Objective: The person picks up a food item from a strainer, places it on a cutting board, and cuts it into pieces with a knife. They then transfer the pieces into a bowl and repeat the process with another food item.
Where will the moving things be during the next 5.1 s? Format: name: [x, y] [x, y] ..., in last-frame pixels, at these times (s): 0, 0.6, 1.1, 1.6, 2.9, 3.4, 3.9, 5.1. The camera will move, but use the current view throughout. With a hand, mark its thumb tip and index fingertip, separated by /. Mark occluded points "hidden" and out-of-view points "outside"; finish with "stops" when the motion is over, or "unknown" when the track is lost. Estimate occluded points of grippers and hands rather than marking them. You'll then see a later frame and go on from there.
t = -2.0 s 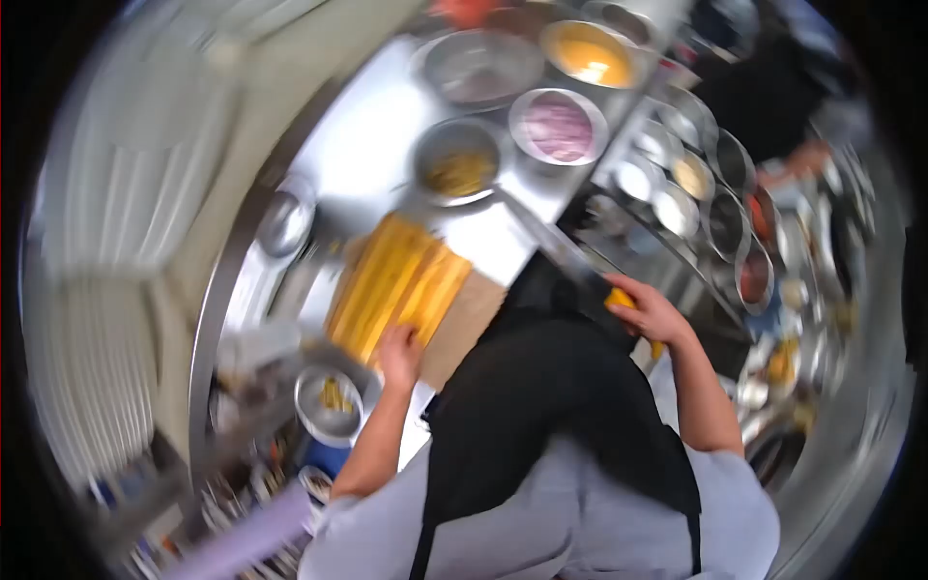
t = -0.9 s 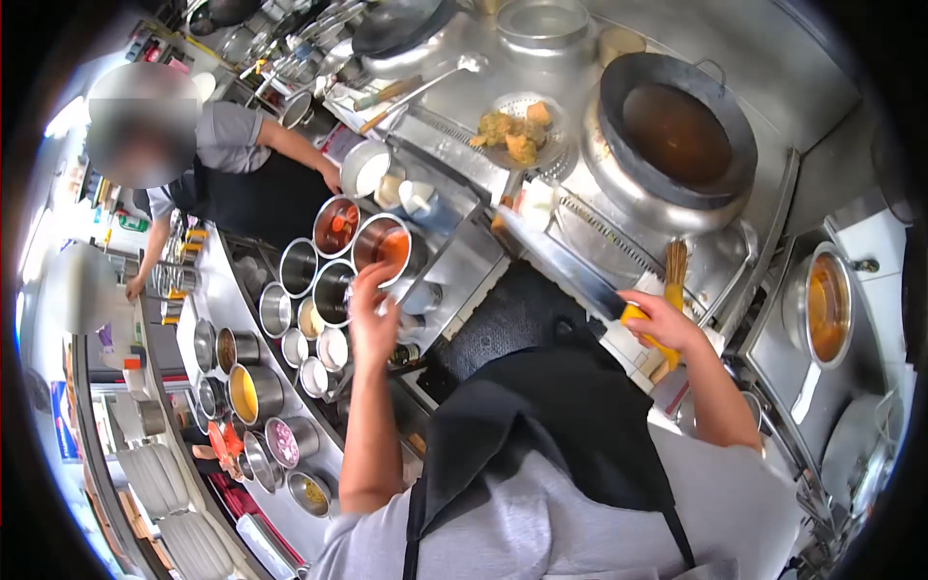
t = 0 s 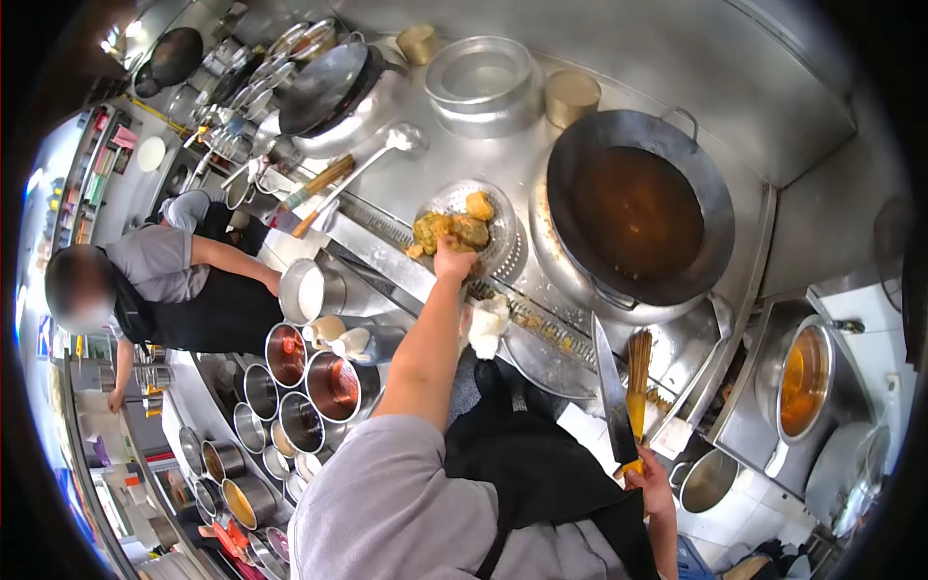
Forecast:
yellow-handled chef's knife: [616, 410] [604, 387] [457, 455] [367, 566] outside outside [361, 579] [360, 579]
large yellow-green pickled vegetable lump: [467, 232] [427, 332] [299, 561] outside outside outside outside outside
left hand: [476, 256]/[451, 238] [443, 347]/[423, 283] [327, 540]/[293, 527] outside outside outside outside outside
right hand: [626, 473]/[628, 448] [633, 433]/[627, 406] [515, 468]/[497, 452] [387, 564]/[379, 559] [363, 570]/[358, 570] [366, 572]/[359, 574] stops

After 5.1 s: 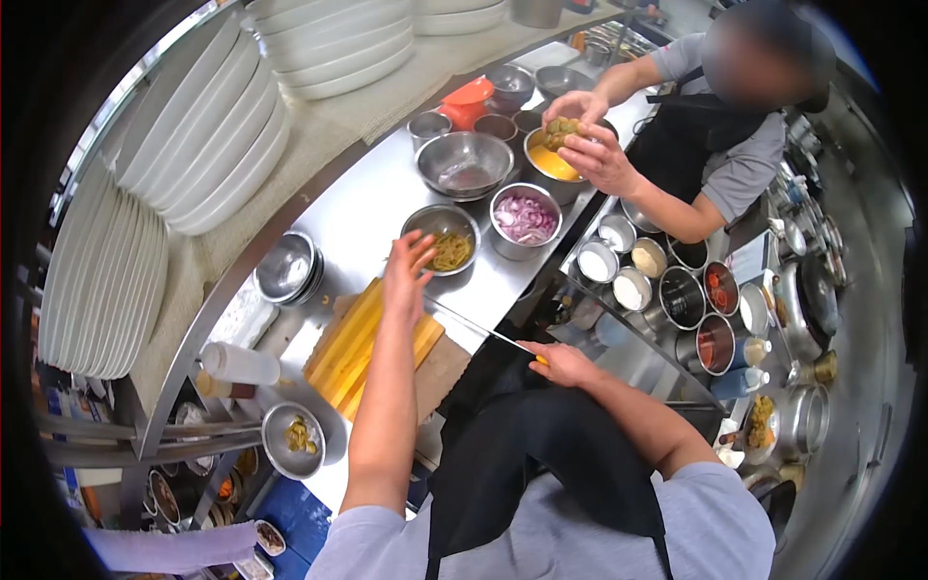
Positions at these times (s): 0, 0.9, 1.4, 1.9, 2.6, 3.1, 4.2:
yellow-handled chef's knife: [496, 335] [484, 333] [483, 332] [484, 334] [493, 330] [492, 325] [471, 326]
large yellow-green pickled vegetable lump: [563, 135] [563, 135] [563, 135] [563, 135] [577, 184] [573, 191] [329, 379]
left hand: [393, 237]/[416, 233] [329, 345]/[343, 338] [329, 338]/[342, 332] [420, 273]/[418, 256] [548, 195]/[565, 173] [554, 216]/[568, 191] [369, 382]/[351, 363]
right hand: [532, 367]/[520, 340] [517, 365]/[507, 340] [516, 364]/[505, 338] [516, 364]/[506, 340] [518, 353]/[505, 332] [515, 344]/[502, 322] [503, 355]/[492, 340]

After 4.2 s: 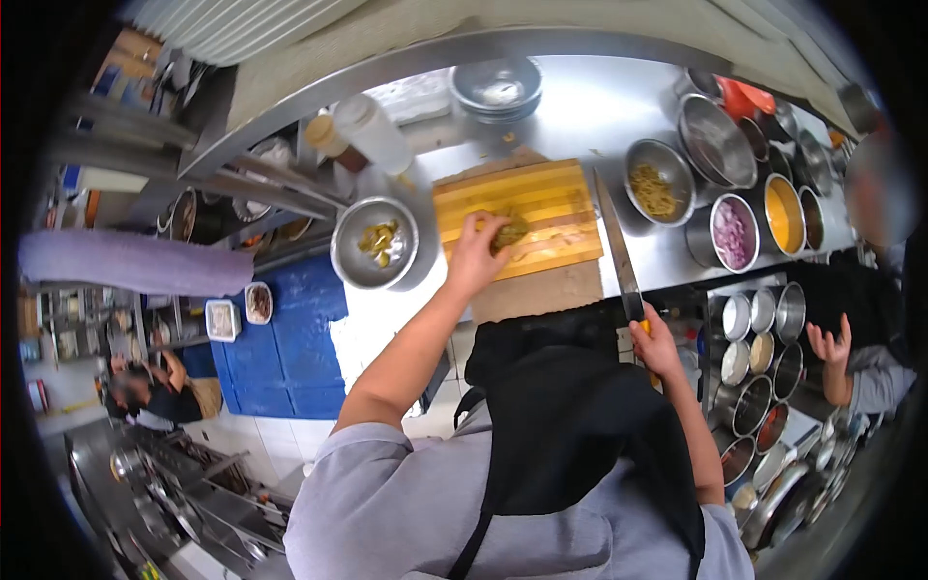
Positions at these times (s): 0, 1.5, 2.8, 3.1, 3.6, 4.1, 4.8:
yellow-handled chef's knife: [625, 275] [599, 274] [592, 273] [589, 273] [562, 249] [614, 258] [641, 288]
large yellow-green pickled vegetable lump: [508, 231] [536, 247] [537, 229] [536, 228] [532, 230] [533, 236] [518, 238]
small pickled vegetable slice: hidden hidden hidden hidden hidden [558, 210] [521, 182]
left hand: [504, 248]/[503, 218] [539, 256]/[541, 231] [541, 237]/[530, 217] [540, 234]/[529, 214] [539, 235]/[529, 216] [538, 233]/[529, 200] [528, 193]/[520, 182]
right hand: [630, 325]/[630, 303] [611, 314]/[611, 289] [632, 322]/[628, 312] [629, 321]/[624, 310] [594, 291]/[589, 274] [637, 307]/[639, 295] [656, 338]/[661, 326]

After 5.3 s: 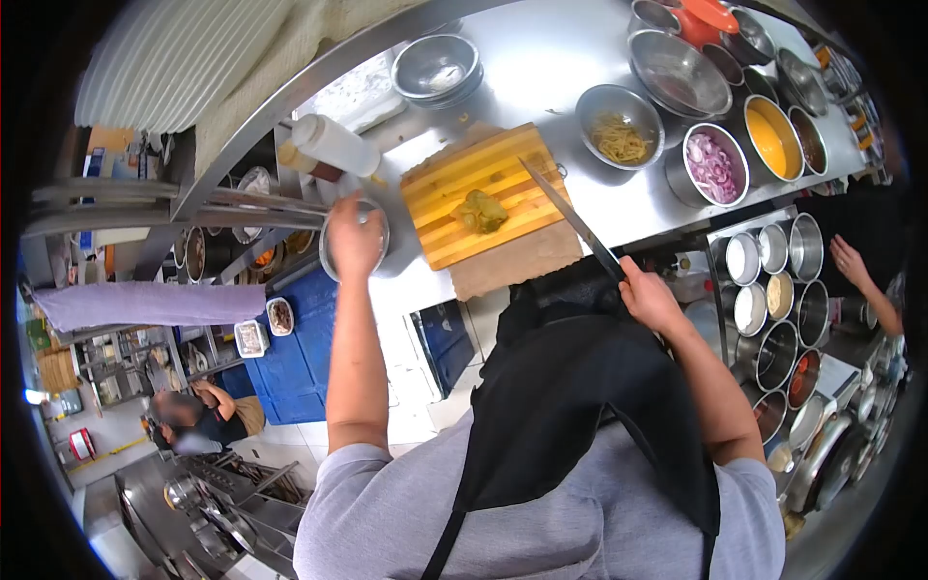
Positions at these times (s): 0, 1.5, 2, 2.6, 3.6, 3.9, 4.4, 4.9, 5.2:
yellow-handled chef's knife: [587, 235] [578, 232] [589, 215] [597, 209] [589, 205] [592, 207] stops
large yellow-green pickled vegetable lump: [481, 212] [471, 208] [449, 182] [448, 178] [437, 164] [434, 163] [447, 180] stops
left hand: [376, 213]/[358, 192] [475, 212]/[473, 193] [452, 186]/[441, 171] [448, 181]/[440, 164] [456, 175]/[434, 151] [447, 173]/[430, 150] [446, 177]/[444, 161] [451, 179]/[448, 171] [458, 188]/[449, 173]
right hand: [623, 285]/[625, 271] [599, 281]/[606, 268] [614, 266]/[619, 252] [620, 260]/[624, 241] stops

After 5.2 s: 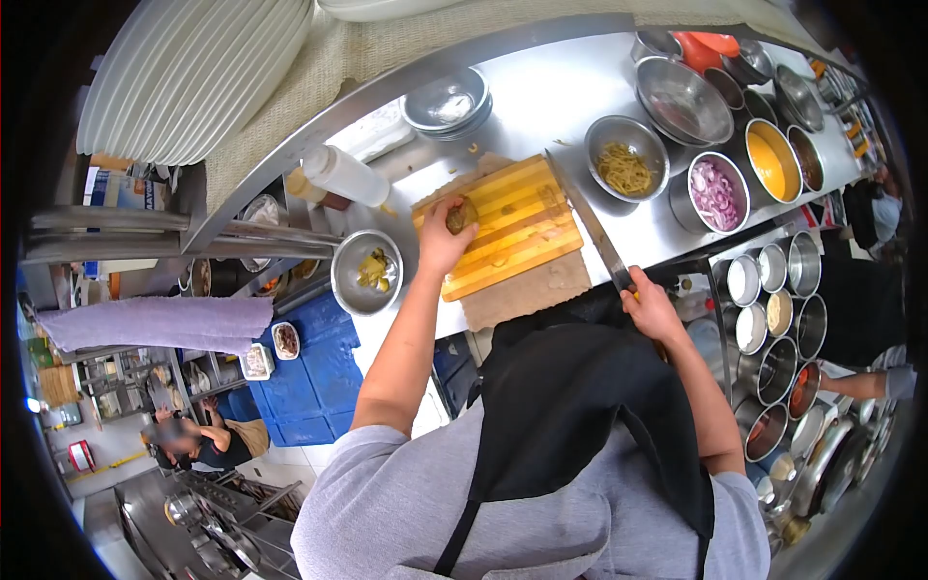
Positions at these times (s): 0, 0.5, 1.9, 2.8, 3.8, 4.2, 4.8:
yellow-handled chef's knife: [602, 244] [595, 246] [554, 280] [535, 270] [576, 252] [593, 256] [597, 260]
large yellow-green pickled vegetable lump: [460, 216] [447, 219] [494, 251] [490, 247] [491, 254] [491, 254] [481, 225]
small pickled vegetable slice: hidden hidden hidden hidden [491, 232] [381, 258] [371, 267]
left hand: [470, 223]/[461, 206] [437, 208]/[435, 201] [498, 253]/[484, 239] [493, 243]/[481, 235] [471, 222]/[490, 216] [381, 262]/[377, 235] [485, 236]/[483, 216]
right hand: [624, 294]/[627, 275] [620, 295]/[623, 276] [604, 321]/[593, 303] [584, 311]/[569, 289] [603, 291]/[595, 263] [620, 295]/[614, 273] [622, 306]/[620, 285]

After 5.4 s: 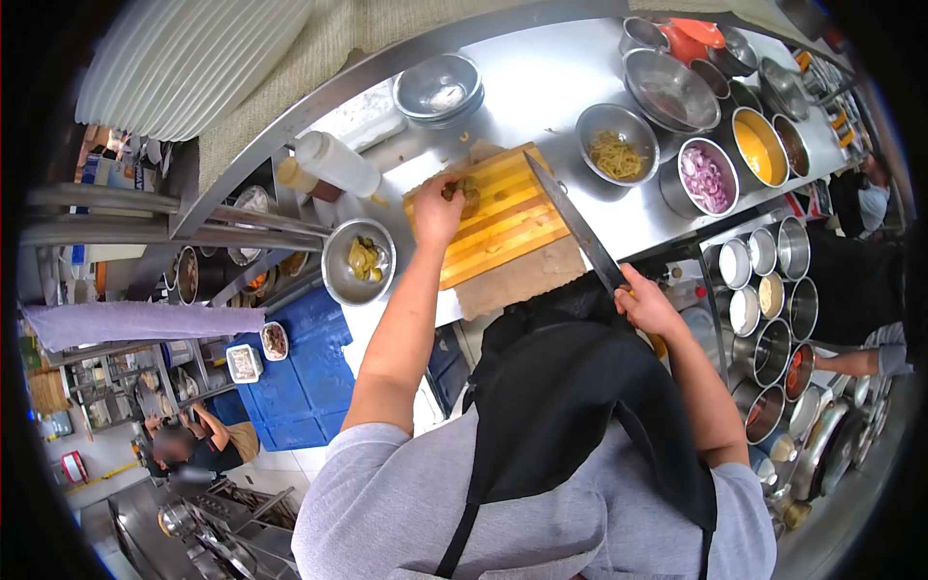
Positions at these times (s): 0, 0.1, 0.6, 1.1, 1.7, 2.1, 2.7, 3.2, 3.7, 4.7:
yellow-handled chef's knife: [590, 244] [593, 243] [611, 249] [568, 244] [539, 236] [523, 222] [568, 234] [589, 223] [620, 223] [588, 226]
large yellow-green pickled vegetable lump: [463, 194] [468, 194] [482, 192] [487, 201] [478, 209] [478, 209] [481, 221] [481, 221] [481, 221] [483, 211]
left hand: [459, 190]/[453, 181] [461, 188]/[457, 180] [484, 195]/[484, 181] [497, 211]/[476, 187] [488, 215]/[470, 199] [488, 216]/[472, 199] [445, 182]/[427, 175] [465, 158]/[496, 155] [533, 197]/[528, 184] [500, 217]/[469, 201]
right hand: [617, 293]/[615, 274] [620, 293]/[617, 276] [633, 299]/[631, 282] [607, 291]/[594, 256] [600, 281]/[577, 249] [572, 263]/[556, 238] [603, 269]/[584, 239] [609, 250]/[598, 227] [636, 262]/[627, 242] [615, 265]/[606, 241]

